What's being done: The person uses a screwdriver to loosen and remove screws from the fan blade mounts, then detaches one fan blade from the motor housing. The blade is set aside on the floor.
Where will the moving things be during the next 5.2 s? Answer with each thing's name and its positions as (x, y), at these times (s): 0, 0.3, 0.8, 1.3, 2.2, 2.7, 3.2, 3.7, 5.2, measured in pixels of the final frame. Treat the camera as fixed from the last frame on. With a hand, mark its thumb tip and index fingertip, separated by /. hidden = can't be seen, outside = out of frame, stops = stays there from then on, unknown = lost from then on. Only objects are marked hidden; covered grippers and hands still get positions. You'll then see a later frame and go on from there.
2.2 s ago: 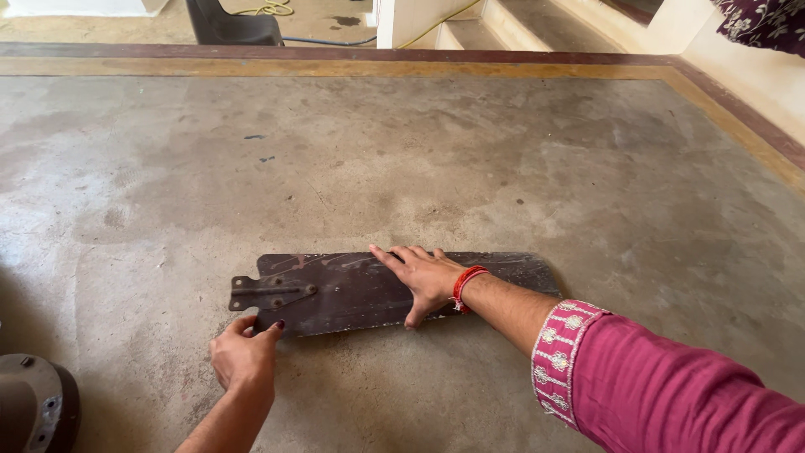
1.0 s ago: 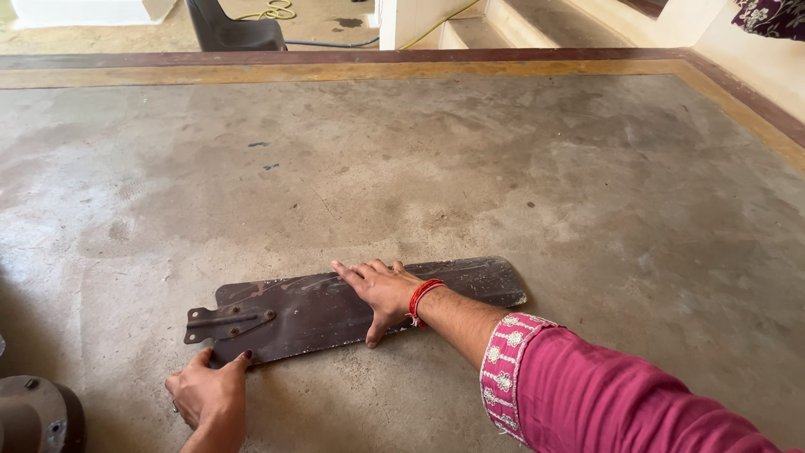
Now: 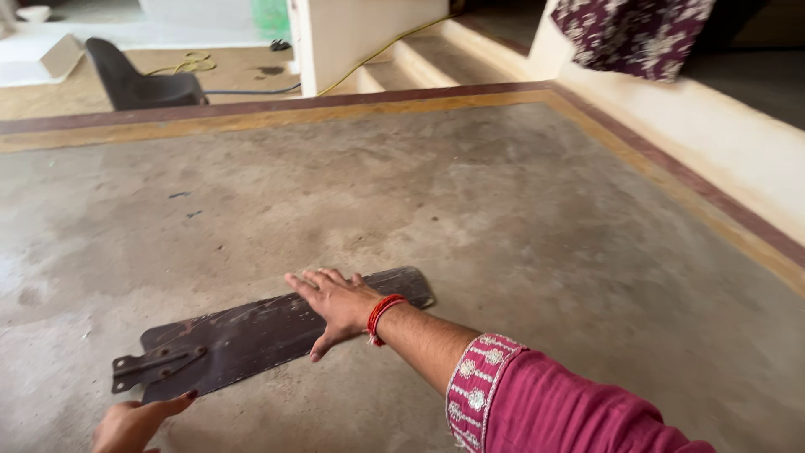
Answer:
left hand: (193, 397)/(159, 421) (191, 387)/(156, 401) (197, 375)/(172, 387) (202, 380)/(193, 393) outside outside outside outside outside
right hand: (316, 366)/(289, 277) (378, 371)/(371, 322) (419, 414)/(410, 377) (399, 405)/(387, 367) (241, 407)/(222, 376) (168, 423)/(140, 402) (157, 444)/(129, 420) outside/(48, 409) outside

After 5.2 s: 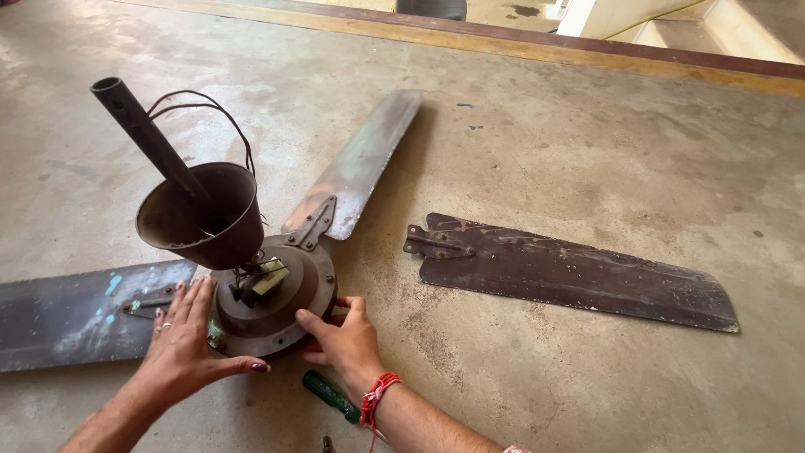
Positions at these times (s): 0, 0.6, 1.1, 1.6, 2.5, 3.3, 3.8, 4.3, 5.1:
green-handled screwdriver: (350, 410) (350, 410) (351, 412) (352, 413) (349, 303) (328, 211) (321, 218) (319, 222) (326, 229)
left hand: (260, 371)/(209, 277) (261, 349)/(200, 286) (257, 345)/(198, 282) (258, 346)/(199, 283) (270, 337)/(208, 280) (277, 344)/(207, 288) (277, 351)/(203, 284) (275, 351)/(202, 285) (282, 334)/(204, 283)
right hand: (301, 314)/(336, 299) (299, 328)/(343, 313) (273, 353)/(321, 342) (312, 362)/(321, 361) (335, 294)/(342, 267) (328, 209)/(340, 202) (317, 217)/(331, 203) (309, 222)/(322, 198) (327, 236)/(324, 221)

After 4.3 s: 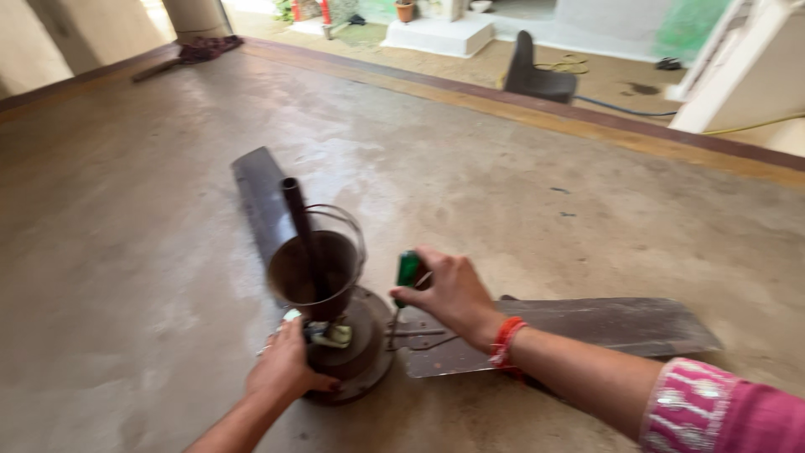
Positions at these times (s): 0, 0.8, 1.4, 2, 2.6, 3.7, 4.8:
green-handled screwdriver: (401, 298) (402, 306) (406, 318) (409, 313) (403, 322) (406, 313) (401, 309)
left hand: (336, 392)/(293, 315) (345, 378)/(295, 313) (347, 380)/(299, 320) (346, 379)/(298, 318) (341, 379)/(297, 318) stops
right hand: (392, 292)/(407, 272) (404, 307)/(404, 292) (380, 308)/(412, 297) (405, 304)/(411, 296) (380, 315)/(408, 290) (408, 303)/(388, 297) (401, 302)/(398, 286)

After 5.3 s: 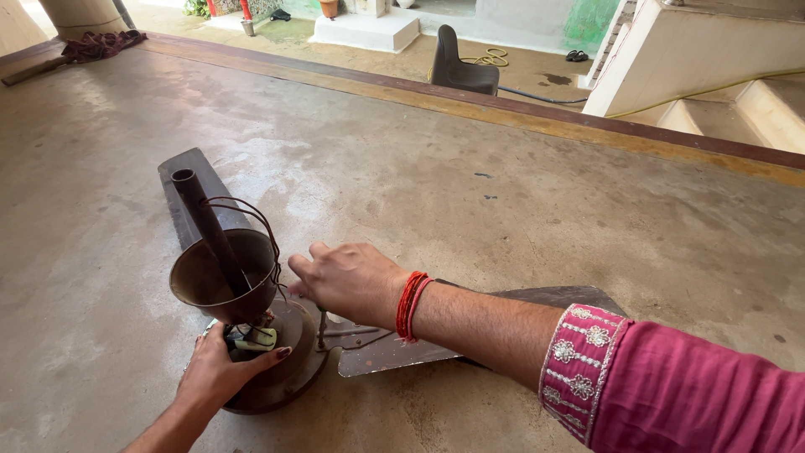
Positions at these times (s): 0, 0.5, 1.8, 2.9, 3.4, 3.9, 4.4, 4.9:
left hand: (285, 360)/(226, 327) (287, 373)/(230, 328) stops
right hand: (294, 295)/(314, 273) (306, 297)/(300, 280) (311, 293)/(307, 265) (302, 293)/(309, 270) (318, 269)/(297, 257) (286, 290)/(287, 270) (297, 284)/(288, 270) (289, 276)/(298, 272)

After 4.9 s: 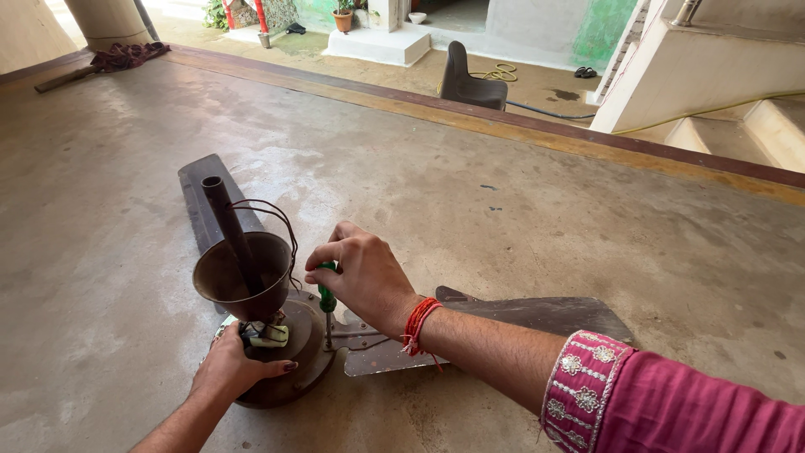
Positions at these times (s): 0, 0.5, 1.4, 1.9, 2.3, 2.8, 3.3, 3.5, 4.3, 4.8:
right hand: (306, 275)/(314, 272) (316, 270)/(309, 260) (319, 271)/(312, 260) (300, 272)/(311, 262) (310, 267)/(311, 255) (294, 285)/(301, 272) (310, 273)/(307, 263) (312, 267)/(304, 261) (317, 266)/(307, 254) (292, 280)/(309, 268)

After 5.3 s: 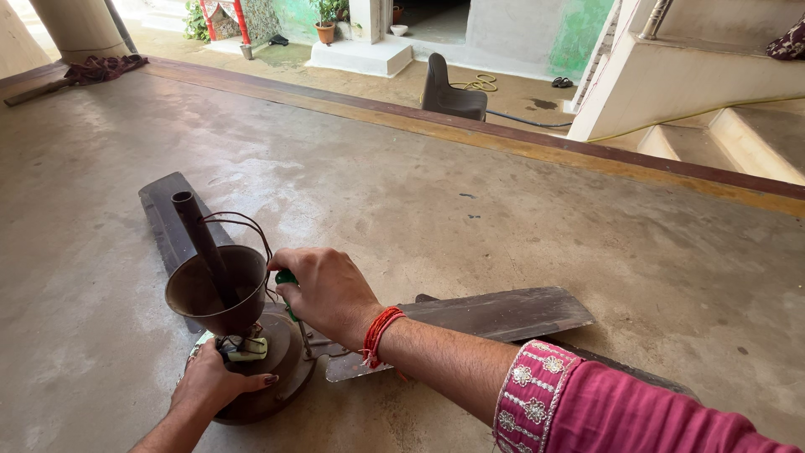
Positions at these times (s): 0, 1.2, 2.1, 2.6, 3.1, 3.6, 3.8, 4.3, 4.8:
left hand: (276, 384)/(220, 345) (275, 385)/(224, 343) (274, 384)/(221, 341) (276, 384)/(221, 342) (282, 379)/(206, 345) (282, 363)/(255, 356) (294, 329)/(272, 308) (297, 312)/(297, 297) (302, 305)/(295, 297)
right hand: (283, 283)/(276, 274) (284, 278)/(275, 278) (287, 286)/(274, 277) (272, 290)/(272, 277) (264, 305)/(271, 287) (274, 297)/(278, 282) (286, 289)/(279, 278) (287, 288)/(272, 278) (275, 292)/(281, 267)

